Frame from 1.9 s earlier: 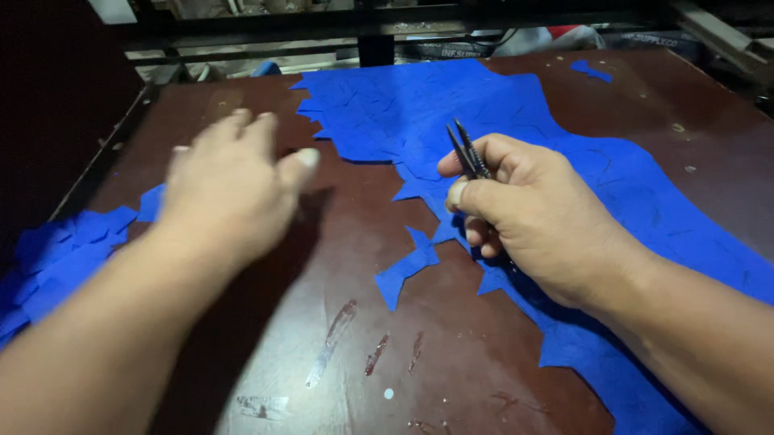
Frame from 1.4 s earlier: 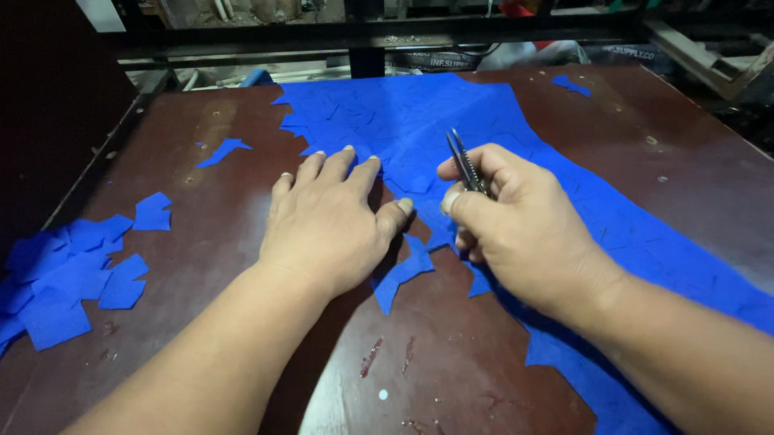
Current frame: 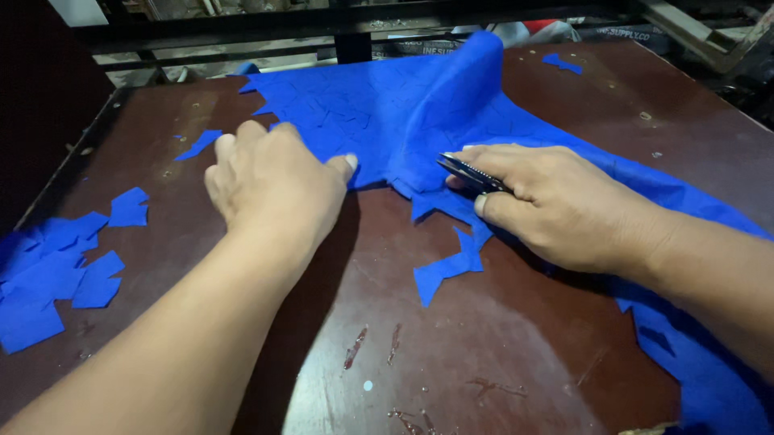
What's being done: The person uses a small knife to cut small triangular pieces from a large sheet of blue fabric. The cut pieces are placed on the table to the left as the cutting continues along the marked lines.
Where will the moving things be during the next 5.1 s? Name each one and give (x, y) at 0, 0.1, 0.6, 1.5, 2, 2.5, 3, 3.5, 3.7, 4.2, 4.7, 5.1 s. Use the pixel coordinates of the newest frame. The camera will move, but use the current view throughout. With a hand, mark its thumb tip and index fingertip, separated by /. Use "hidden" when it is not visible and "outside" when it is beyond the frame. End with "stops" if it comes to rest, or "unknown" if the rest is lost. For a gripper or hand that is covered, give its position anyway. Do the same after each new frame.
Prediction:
large blue fabric sheet: (484, 135) (487, 133) (477, 129) (479, 131) (449, 143) (461, 128) (489, 138) (494, 128) (500, 117) (502, 114) (482, 123) (485, 118)
black thread snips: (474, 176) (479, 177) (448, 189) (476, 212) (508, 137) (513, 181) (483, 232) (482, 236) (485, 243) (492, 238) (486, 240) (482, 232)
left hand: (347, 151)/(296, 153) (342, 152)/(311, 153) (340, 143)/(337, 141) (405, 148)/(400, 154) (384, 165)/(407, 157) (392, 148)/(406, 143) (397, 143)/(411, 151) (395, 143)/(419, 148) (396, 142)/(420, 149) (395, 141)/(418, 146) (396, 142)/(408, 149) (401, 140)/(401, 154)
right hand: (482, 200)/(445, 169) (487, 201)/(447, 164) (463, 209)/(433, 187) (487, 217)/(446, 200) (518, 150)/(495, 121) (505, 103)/(447, 169) (464, 173)/(431, 209) (459, 180)/(434, 213) (460, 180)/(437, 217) (476, 183)/(440, 209) (468, 182)/(434, 215) (462, 179)/(435, 210)

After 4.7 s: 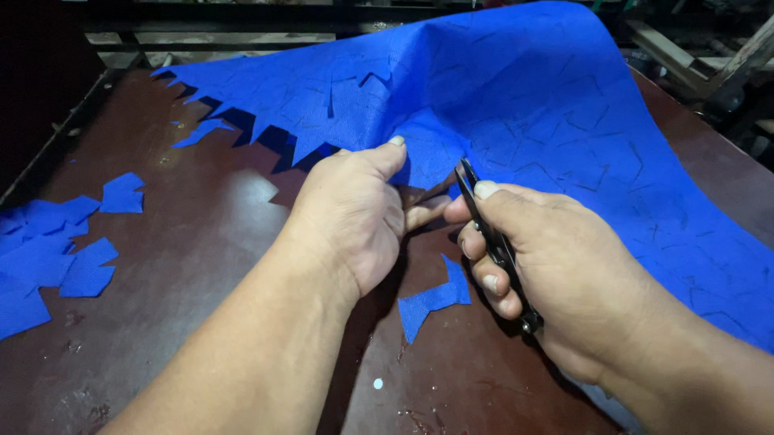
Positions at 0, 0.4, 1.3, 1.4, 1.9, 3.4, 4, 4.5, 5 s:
black thread snips: (495, 243) (491, 235) (485, 228) (485, 228) (483, 230) (484, 233) (484, 226) (481, 226) (482, 220)
left hand: (406, 142)/(419, 150) (412, 141)/(414, 155) (413, 136)/(399, 158) (414, 137)/(397, 160) (414, 138)/(413, 158) (412, 137)/(424, 154) (416, 139)/(416, 158) (416, 138)/(413, 162) (420, 143)/(425, 165)
right hand: (479, 186)/(443, 217) (474, 182)/(445, 212) (473, 182)/(448, 205) (472, 181)/(448, 204) (470, 187)/(448, 205) (470, 192)/(450, 206) (466, 178)/(448, 197) (466, 179)/(448, 198) (466, 175)/(454, 193)

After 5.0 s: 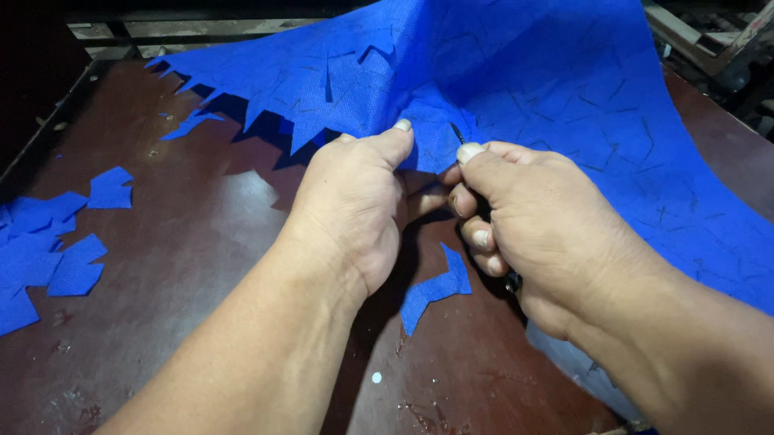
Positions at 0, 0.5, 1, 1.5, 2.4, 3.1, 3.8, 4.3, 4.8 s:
large blue fabric sheet: (514, 97) (516, 89) (515, 95) (480, 132) (473, 149) (471, 148) (478, 151) stops
black thread snips: (481, 205) (484, 198) (484, 200) (537, 163) (489, 235) (478, 227) (469, 229) (463, 228) (462, 230)
left hand: (415, 127)/(421, 150) (416, 124)/(439, 141) (420, 122)/(440, 142) (420, 145)/(442, 143) (389, 147)/(374, 133) (402, 165)/(373, 149) (400, 175)/(374, 156) (404, 176)/(381, 156) (407, 176)/(389, 160)
right hand: (464, 159)/(451, 178) (465, 144)/(469, 180) (464, 146)/(468, 178) (509, 103)/(482, 141) (454, 182)/(427, 231) (442, 172)/(418, 213) (434, 178)/(413, 216) stops

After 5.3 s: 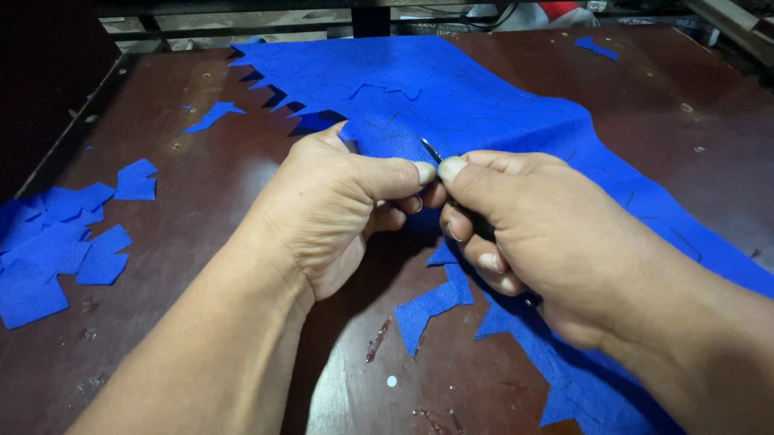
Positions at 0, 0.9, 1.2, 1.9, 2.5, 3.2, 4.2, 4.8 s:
large blue fabric sheet: (502, 139) (500, 134) (504, 145) (504, 219) (521, 178) (509, 286) (489, 283) (481, 298)
black thread snips: (480, 224) (474, 216) (510, 220) (523, 148) (523, 234) (501, 198) (472, 203) (466, 231)
left hand: (436, 177)/(422, 172) (433, 188)/(396, 173) (429, 178)/(398, 169) (408, 156)/(403, 156) (409, 149)/(410, 156) (402, 130)/(402, 136) (384, 142)/(377, 134) (374, 132)/(374, 132)
right hand: (446, 170)/(440, 206) (437, 162)/(450, 199) (473, 168)/(449, 215) (495, 96)/(475, 133) (515, 189)/(486, 221) (465, 133)/(437, 179) (446, 141)/(419, 175) (425, 181)/(408, 231)

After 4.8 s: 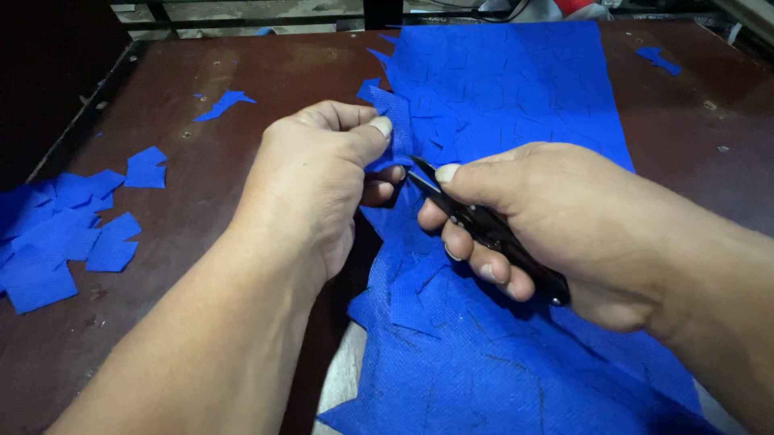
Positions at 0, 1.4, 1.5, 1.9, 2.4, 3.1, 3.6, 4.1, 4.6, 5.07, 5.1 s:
large blue fabric sheet: (496, 296) (488, 280) stops
black thread snips: (484, 227) (473, 217) (472, 217) (473, 220) (469, 220) (465, 222) (460, 220) (454, 215) (438, 212) (465, 200) (466, 199)
left hand: (390, 124)/(389, 123) (379, 157)/(380, 112) (380, 175)/(399, 133) (386, 189)/(409, 142) (388, 188)/(407, 143) (389, 194)/(402, 146) (388, 194)/(407, 149) (387, 195)/(395, 131) (384, 198)/(387, 122) (392, 172)/(384, 122) (393, 170)/(383, 123)
right hand: (442, 174)/(423, 226) (432, 165)/(419, 214) (430, 166)/(418, 215) (426, 169)/(416, 218) (420, 169)/(413, 218) (415, 171)/(409, 220) (408, 167)/(408, 217) (401, 167)/(419, 212) (392, 172)/(416, 208) (428, 146)/(424, 182) (428, 143)/(426, 181)

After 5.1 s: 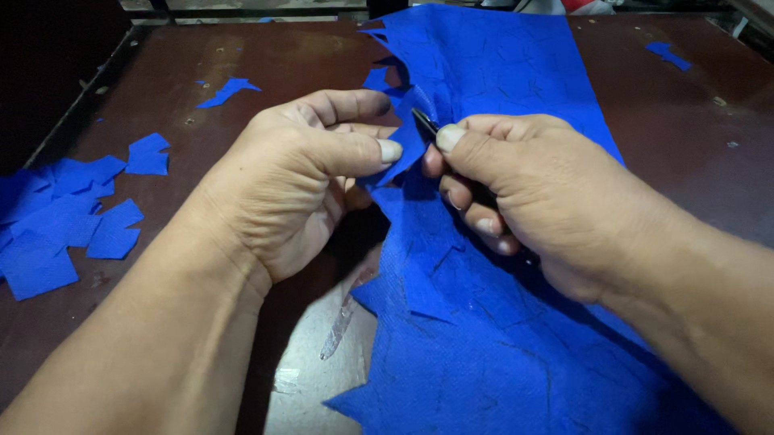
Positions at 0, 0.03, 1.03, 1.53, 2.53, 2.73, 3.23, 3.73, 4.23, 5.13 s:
black thread snips: (475, 190) (477, 189) (479, 193) (452, 179) (482, 160) (484, 165) (493, 163) (483, 178) (475, 180) (473, 183)
small blue fabric cutout: hidden hidden (381, 133) (376, 142) (362, 112) (362, 120) (429, 179) (394, 116) (395, 115) (411, 126)
left hand: (402, 160)/(393, 109) (403, 157)/(393, 110) (374, 128)/(375, 119) (376, 129)/(371, 105) (361, 125)/(340, 69) (358, 104)/(334, 85) (424, 137)/(401, 85) (394, 135)/(393, 117) (399, 111)/(381, 118) (403, 124)/(395, 113)
right hand: (438, 134)/(434, 171) (439, 131)/(436, 169) (448, 128)/(421, 183) (413, 126)/(408, 180) (462, 97)/(434, 140) (465, 97)/(440, 139) (440, 145)/(447, 116) (468, 113)/(428, 125) (457, 117)/(428, 151) (454, 110)/(442, 173)

